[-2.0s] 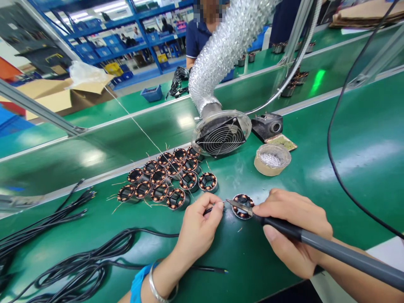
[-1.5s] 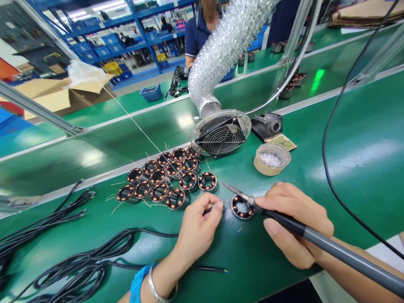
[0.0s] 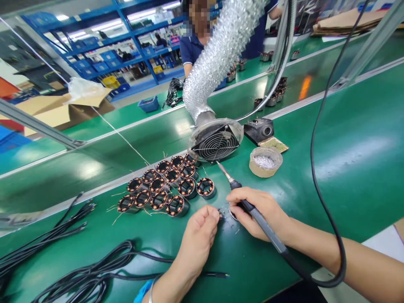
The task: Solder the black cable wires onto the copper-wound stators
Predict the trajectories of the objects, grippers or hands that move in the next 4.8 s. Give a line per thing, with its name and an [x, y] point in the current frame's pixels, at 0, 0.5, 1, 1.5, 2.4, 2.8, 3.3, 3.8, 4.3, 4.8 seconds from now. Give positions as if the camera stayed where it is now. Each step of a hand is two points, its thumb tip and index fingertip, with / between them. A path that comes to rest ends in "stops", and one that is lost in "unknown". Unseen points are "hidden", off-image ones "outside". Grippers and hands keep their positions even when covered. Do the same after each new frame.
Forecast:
soldering iron with grey handle: [258, 217] [298, 224] [303, 218] [304, 241] [258, 235] [264, 239] [269, 232] [260, 232] [263, 227] [262, 240]
loosely coiled black cable: [95, 274] [88, 282] [91, 281] [91, 279] [90, 280] [88, 284] [89, 285] [98, 276] [96, 279] [97, 281]
thin silver solder wire: [126, 141] [131, 142] [132, 144] [133, 145] [134, 144] [138, 141] [137, 142] [133, 145] [134, 143] [138, 142]
left hand: [222, 206]/[216, 221] [224, 208]/[221, 224] [222, 209]/[221, 224] [223, 211]/[222, 225] [224, 213]/[222, 230] [225, 215]/[222, 229] [229, 211]/[223, 228] [227, 211]/[225, 230] [228, 212]/[225, 229] [231, 214]/[224, 230]
right hand: [237, 207]/[227, 202] [263, 216]/[246, 200] [269, 218]/[258, 213] [271, 233]/[254, 229] [236, 216]/[223, 218] [243, 220]/[229, 224] [243, 225]/[234, 218] [240, 217]/[230, 213] [244, 215]/[234, 210] [241, 219]/[230, 220]

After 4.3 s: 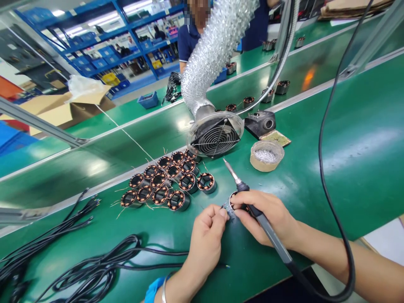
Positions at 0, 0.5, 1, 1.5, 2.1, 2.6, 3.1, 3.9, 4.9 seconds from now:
soldering iron with grey handle: [262, 221] [261, 233] [259, 221] [269, 221] [265, 221] [272, 228] [331, 230] [325, 256] [319, 209]
thin silver solder wire: [131, 139] [136, 138] [130, 141] [138, 139] [137, 140] [142, 139] stops
right hand: [244, 209]/[233, 204] [240, 213]/[229, 213] [242, 206]/[231, 201] [246, 206]/[236, 199] [242, 208]/[236, 201] [248, 212]/[240, 205] [287, 221]/[276, 212] [283, 238]/[268, 232] [285, 189]/[283, 175]

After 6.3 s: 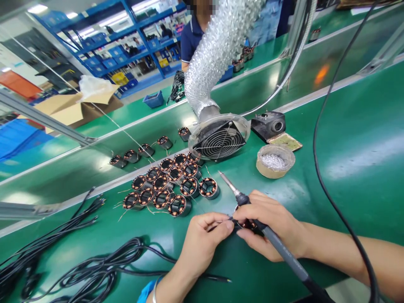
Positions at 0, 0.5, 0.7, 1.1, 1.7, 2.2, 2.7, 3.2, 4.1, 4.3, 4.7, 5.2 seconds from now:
soldering iron with grey handle: [268, 233] [260, 230] [256, 233] [254, 222] [263, 250] [270, 222] [256, 214] [264, 219] [264, 218] [265, 221] [264, 220] [270, 223]
copper-wound stator: [250, 224] [246, 222] [245, 225] [243, 210] [240, 212] [248, 215] [272, 266] stops
copper-wound stator: [209, 189] [209, 189] [209, 189] [209, 189] [209, 189] [210, 189] [230, 225] [245, 221] [244, 218] stops
loosely coiled black cable: [106, 268] [96, 275] [93, 281] [98, 280] [97, 280] [97, 280] [97, 280] [97, 280] [97, 280] [97, 280] [97, 280] [98, 276]
thin silver solder wire: [131, 138] [140, 122] [144, 115] [161, 103] [136, 121] [168, 108] [154, 140] [142, 129] [158, 131] [145, 141] [161, 146] [113, 156]
left hand: [237, 222]/[235, 225] [229, 225]/[236, 232] [238, 245]/[241, 233] [197, 232]/[208, 223] [234, 274]/[234, 240] [204, 206]/[209, 190] [211, 212]/[216, 215] [225, 227]/[221, 234] [237, 227]/[229, 236] [235, 216]/[227, 228] [240, 235]/[233, 246] [198, 285]/[205, 285]
right hand: [245, 226]/[236, 220] [241, 220]/[229, 220] [240, 221]/[229, 221] [237, 210]/[227, 207] [251, 243]/[239, 266] [248, 224]/[242, 202] [241, 233]/[229, 205] [249, 232]/[237, 213] [244, 230]/[237, 207] stops

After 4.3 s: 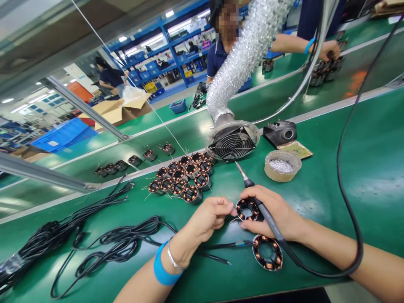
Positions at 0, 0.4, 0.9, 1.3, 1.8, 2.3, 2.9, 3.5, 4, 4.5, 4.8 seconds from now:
soldering iron with grey handle: [265, 213] [264, 212] [269, 215] [267, 210] [256, 210] [244, 217] [251, 209] [253, 204] [252, 206] [252, 204] [267, 210]
copper-wound stator: [247, 210] [247, 210] [249, 210] [250, 209] [247, 206] [236, 208] [241, 206] [240, 210] [242, 204] [242, 207] [238, 203]
loosely coiled black cable: [123, 243] [123, 243] [124, 242] [129, 240] [137, 239] [135, 239] [136, 238] [133, 239] stops
thin silver solder wire: [174, 136] [184, 141] [148, 147] [186, 131] [173, 126] [158, 132] [180, 131] [171, 138] [175, 136] [171, 136] [170, 137]
left hand: [238, 203]/[231, 215] [241, 218]/[235, 231] [202, 259]/[207, 262] [209, 214]/[205, 218] [221, 203]/[223, 217] [217, 197]/[219, 207] [223, 197]/[221, 210] [225, 201]/[223, 211] [227, 198]/[223, 207] [224, 200]/[221, 209] [222, 201]/[220, 210]
right hand: [245, 221]/[242, 198] [244, 220]/[242, 199] [246, 220]/[242, 198] [250, 218]/[243, 195] [238, 207]/[228, 201] [228, 206]/[221, 202] [230, 202]/[223, 192] [233, 196]/[226, 190] [235, 199]/[226, 193] [233, 199]/[226, 193] [244, 197]/[232, 185]

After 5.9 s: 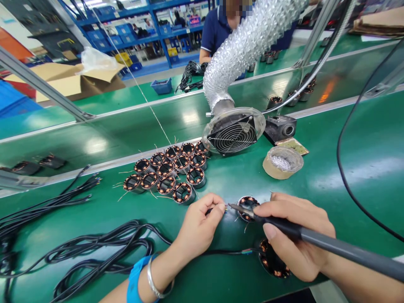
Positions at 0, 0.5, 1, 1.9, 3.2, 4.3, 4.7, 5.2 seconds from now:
soldering iron with grey handle: [308, 236] [307, 246] [315, 244] [296, 231] [267, 222] [321, 226] [332, 251] [339, 250]
thin silver solder wire: [160, 125] [160, 125] [159, 125] [156, 121] [151, 119] [157, 123] stops
left hand: [223, 204]/[223, 213] [224, 204]/[224, 214] [224, 204]/[224, 214] [226, 205]/[223, 217] [233, 205]/[223, 218] stops
right hand: [269, 221]/[256, 217] [270, 228]/[256, 224] [274, 227]/[260, 220] [261, 213]/[248, 202] [246, 207]/[236, 205] [282, 223]/[272, 216] [289, 240]/[274, 230] [294, 237]/[280, 223]

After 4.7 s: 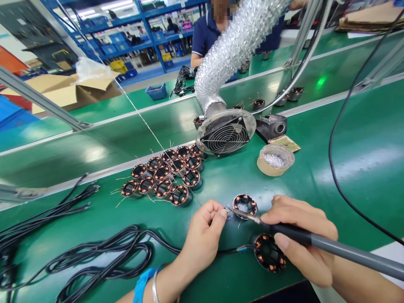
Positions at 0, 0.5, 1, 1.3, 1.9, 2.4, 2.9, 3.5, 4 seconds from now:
soldering iron with grey handle: [317, 242] [321, 240] [284, 227] [263, 234] [263, 235] [268, 224] [272, 225] [327, 215] [330, 231]
copper-wound stator: [245, 207] [245, 207] [243, 209] [241, 214] [242, 216] [243, 210] [246, 208] stops
loosely coiled black cable: [104, 257] [103, 257] [97, 262] [97, 262] [94, 266] [100, 263] [106, 258] stops
thin silver solder wire: [149, 129] [148, 128] [146, 124] [142, 123] [147, 120] [149, 125] [147, 126] stops
left hand: [227, 207]/[221, 220] [227, 207]/[221, 220] [228, 205]/[223, 220] [227, 210]/[225, 228] [231, 212]/[223, 227] [234, 211]/[225, 224] [233, 212]/[227, 225] [229, 214]/[227, 228] [230, 215]/[227, 231]
right hand: [279, 234]/[264, 225] [284, 230]/[268, 218] [253, 208]/[242, 205] [238, 215]/[226, 221] [239, 220]/[228, 222] [244, 218]/[237, 212] [250, 213]/[239, 209] [287, 216]/[276, 213] [289, 232]/[277, 228]

